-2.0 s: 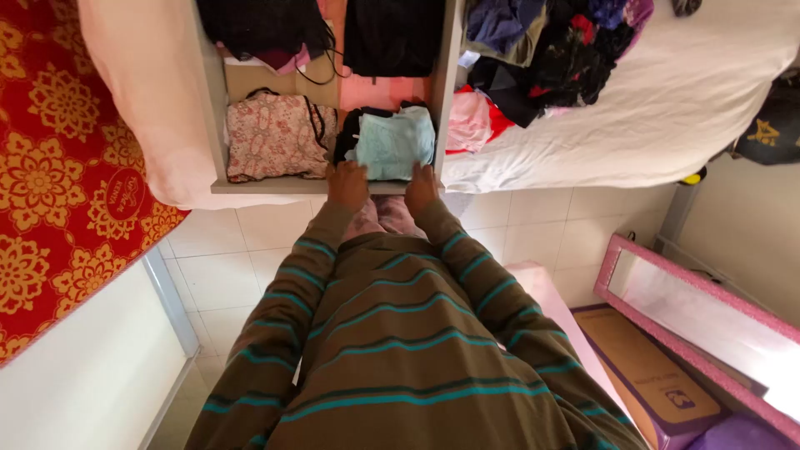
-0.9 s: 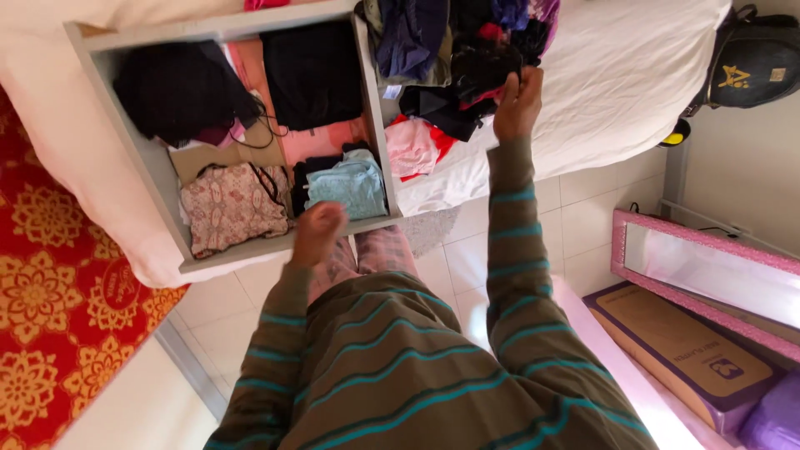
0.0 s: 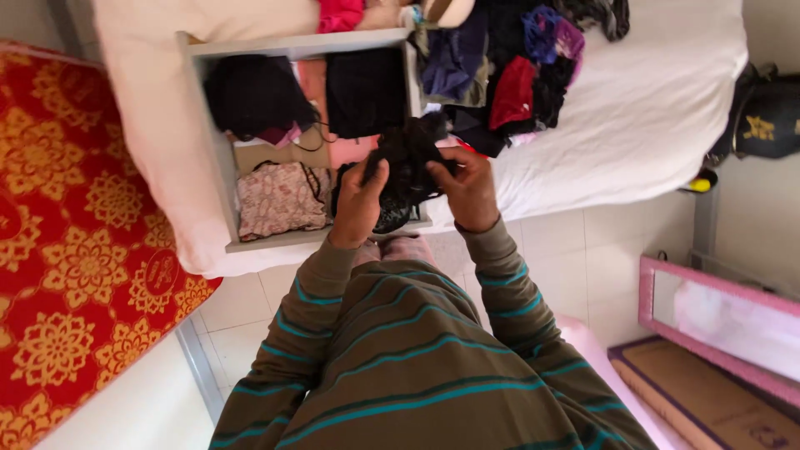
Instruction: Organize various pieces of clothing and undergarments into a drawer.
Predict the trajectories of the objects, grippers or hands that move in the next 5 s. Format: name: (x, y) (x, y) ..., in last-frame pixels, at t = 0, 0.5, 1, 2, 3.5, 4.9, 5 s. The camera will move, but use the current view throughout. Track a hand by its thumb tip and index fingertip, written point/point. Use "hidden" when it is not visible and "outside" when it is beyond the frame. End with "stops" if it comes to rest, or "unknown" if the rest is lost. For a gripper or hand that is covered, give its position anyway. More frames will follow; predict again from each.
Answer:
black lace underwear: (405, 169) (402, 155) (450, 159) (429, 130) (348, 110) (392, 163) (392, 166)
left hand: (384, 164)/(393, 152) (387, 179)/(363, 159) (420, 150)/(419, 121) (333, 94)/(323, 84) (216, 83)/(202, 83) (284, 159)/(287, 143) (280, 153)/(283, 146)
right hand: (428, 169)/(429, 152) (437, 129)/(438, 119) (508, 100)/(513, 91) (535, 92)/(537, 87) (492, 52)/(490, 48) (530, 153)/(525, 143) (535, 158)/(536, 140)

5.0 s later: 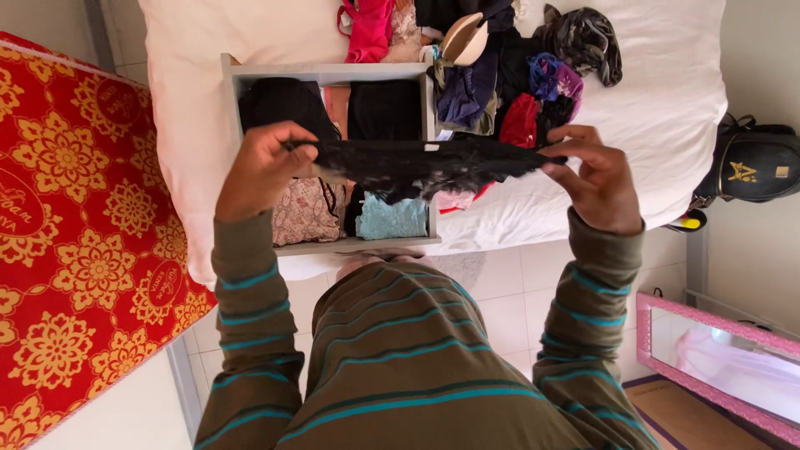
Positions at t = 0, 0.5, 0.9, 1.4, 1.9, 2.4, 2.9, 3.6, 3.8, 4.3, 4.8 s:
black lace underwear: (422, 165) (406, 130) (409, 183) (387, 212) (389, 221) (383, 198) (380, 210) (382, 218) stops
dark red underwear: (521, 120) (521, 120) (521, 120) (521, 120) (521, 120) (521, 120) (521, 120) (521, 120) (508, 128) (462, 143) (495, 172)
left hand: (317, 155)/(319, 151) (401, 161)/(400, 143) (382, 199)/(387, 185) (370, 207)/(363, 182) (385, 250)/(381, 223) (365, 231)/(372, 215) (373, 244)/(371, 232) (365, 231)/(363, 220) (349, 232)/(348, 225) (435, 149)/(459, 159) (480, 197)/(476, 188)
right hand: (544, 171)/(545, 154) (423, 179)/(413, 174) (433, 205)/(460, 144) (416, 200)/(409, 202) (404, 242)/(407, 206) (417, 227)/(409, 211) (391, 233)/(392, 214) (468, 162)/(493, 146) (510, 140)/(527, 138) (483, 183)/(483, 179) (493, 188)/(491, 174)

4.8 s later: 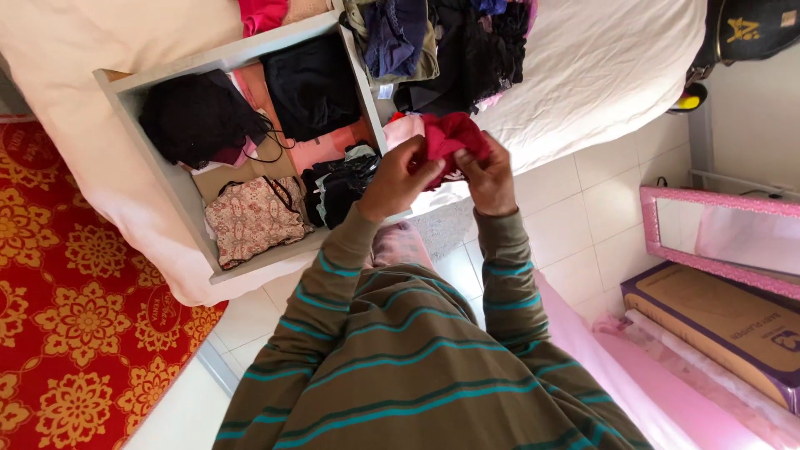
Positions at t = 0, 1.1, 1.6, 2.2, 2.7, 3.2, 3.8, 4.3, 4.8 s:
dark red underwear: (450, 143) (387, 149) (291, 194) (237, 194) (261, 181) (447, 165) (496, 215) (477, 212) (428, 195)
left hand: (443, 169)/(437, 156) (331, 158)/(326, 130) (297, 182)/(280, 185) (189, 206)/(170, 233) (162, 180)/(145, 187) (444, 238)/(432, 175) (476, 253)/(494, 203) unknown
right hand: (456, 152)/(451, 136) (483, 134)/(489, 123) (327, 223)/(316, 138) (314, 174)/(309, 165) (387, 110)/(379, 93) (470, 115)/(446, 107) (497, 175)/(487, 176) (434, 220)/(478, 160) (462, 180)/(469, 154)

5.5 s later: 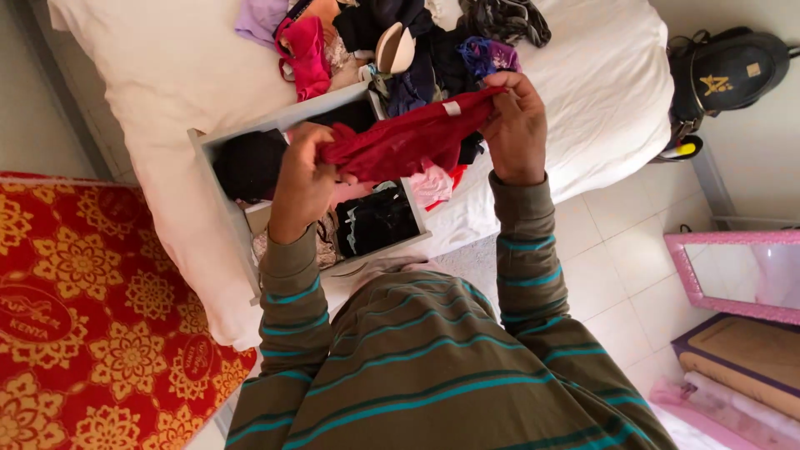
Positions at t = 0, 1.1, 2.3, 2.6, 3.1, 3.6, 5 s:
dark red underwear: (406, 140) (412, 156) (344, 178) (323, 185) (292, 187) (302, 259) (363, 227)
left hand: (323, 160)/(332, 143) (306, 165)/(307, 156) (294, 203)/(289, 203) (279, 224)/(287, 220) (350, 199)/(332, 178) (330, 254)/(335, 240) (383, 284)/(391, 270)
right hand: (500, 91)/(495, 79) (453, 116)/(456, 103) (432, 115)/(429, 107) (421, 107)/(410, 111) (371, 219)/(358, 187) (390, 240)/(371, 221) (428, 271)/(422, 265)

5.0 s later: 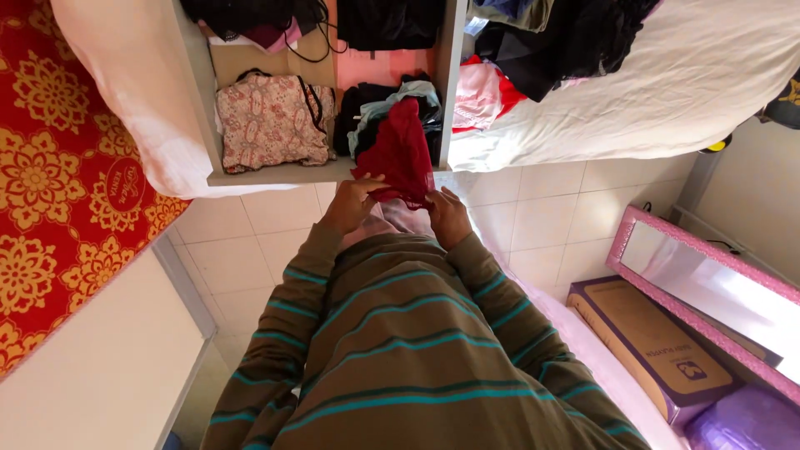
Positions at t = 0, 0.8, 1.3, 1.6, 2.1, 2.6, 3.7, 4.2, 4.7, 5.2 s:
dark red underwear: (398, 156) (411, 186) (410, 151) (402, 149) (396, 128) (406, 155) stops
black mesh underwear with white tag: (575, 44) (575, 44) (575, 44) (575, 44) (575, 44) (575, 44) (565, 137) (452, 139) (486, 154) (445, 193)
left hand: (374, 197)/(388, 185) (366, 213)/(383, 195) (369, 189)/(388, 171) (373, 176)/(378, 164) (392, 156)/(390, 138) (395, 171)/(396, 135) (534, 104)/(558, 99) (400, 134)/(410, 125) (470, 171)/(467, 149) (400, 159)/(475, 136)
right hand: (431, 204)/(427, 194) (453, 213)/(445, 201) (451, 188)/(446, 177) (429, 169)/(429, 161) (403, 146)/(407, 119) (497, 91)/(512, 94) (638, 170)/(640, 154) (508, 151)/(517, 129) (535, 224)/(558, 192) (523, 284)/(524, 244)

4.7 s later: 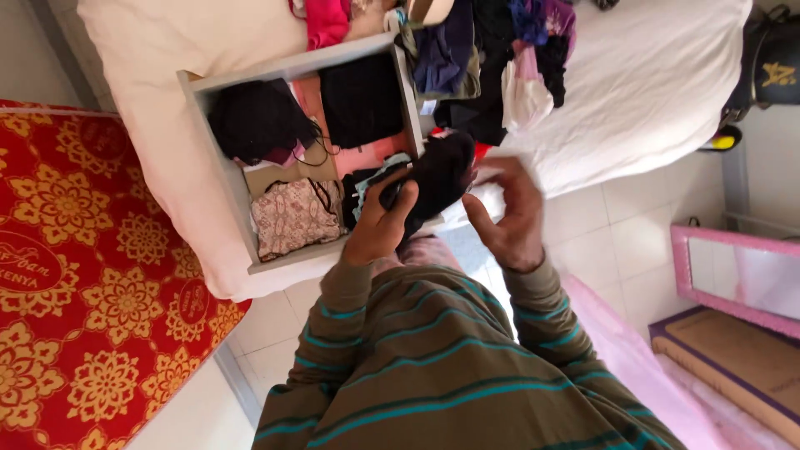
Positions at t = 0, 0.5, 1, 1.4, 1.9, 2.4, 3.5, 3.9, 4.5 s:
black mesh underwear with white tag: (435, 179) (389, 199) (372, 172) (368, 140) (388, 210) (342, 168) (360, 140) (354, 142) (363, 199)
left hand: (415, 187)/(416, 178) (318, 161)/(380, 147) (283, 143)/(309, 162) (360, 174)/(299, 129) (368, 189)/(376, 182) (197, 195)/(218, 198) (278, 163)/(292, 175) (346, 176)/(353, 165) (295, 209)/(313, 200)
right hand: (458, 202)/(461, 172) (464, 249)/(444, 212) (420, 194)/(418, 172) (396, 158)/(397, 144) (404, 227)/(377, 183) (458, 138)/(459, 122) (436, 104)/(432, 110) (369, 173)/(362, 157) (393, 186)/(372, 180)

